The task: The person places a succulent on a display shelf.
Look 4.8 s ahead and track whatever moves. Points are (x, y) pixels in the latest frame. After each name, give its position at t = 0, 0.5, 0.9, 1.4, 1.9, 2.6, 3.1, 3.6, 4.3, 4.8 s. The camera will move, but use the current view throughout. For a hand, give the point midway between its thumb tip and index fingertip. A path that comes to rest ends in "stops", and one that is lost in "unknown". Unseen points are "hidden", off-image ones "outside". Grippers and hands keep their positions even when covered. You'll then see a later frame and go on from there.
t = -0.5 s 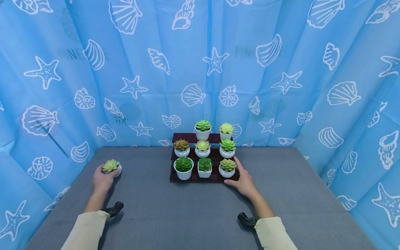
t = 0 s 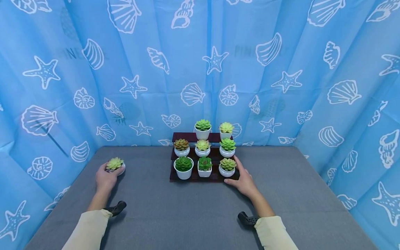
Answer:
pale green succulent in round white pot: (116, 166) (124, 160) (136, 151) (153, 141) (164, 134) (173, 132) (177, 131) (181, 130) stops
left hand: (118, 165) (126, 160) (139, 151) (157, 140) (168, 133) (176, 132) (178, 132) (180, 133) (182, 132) (180, 135)

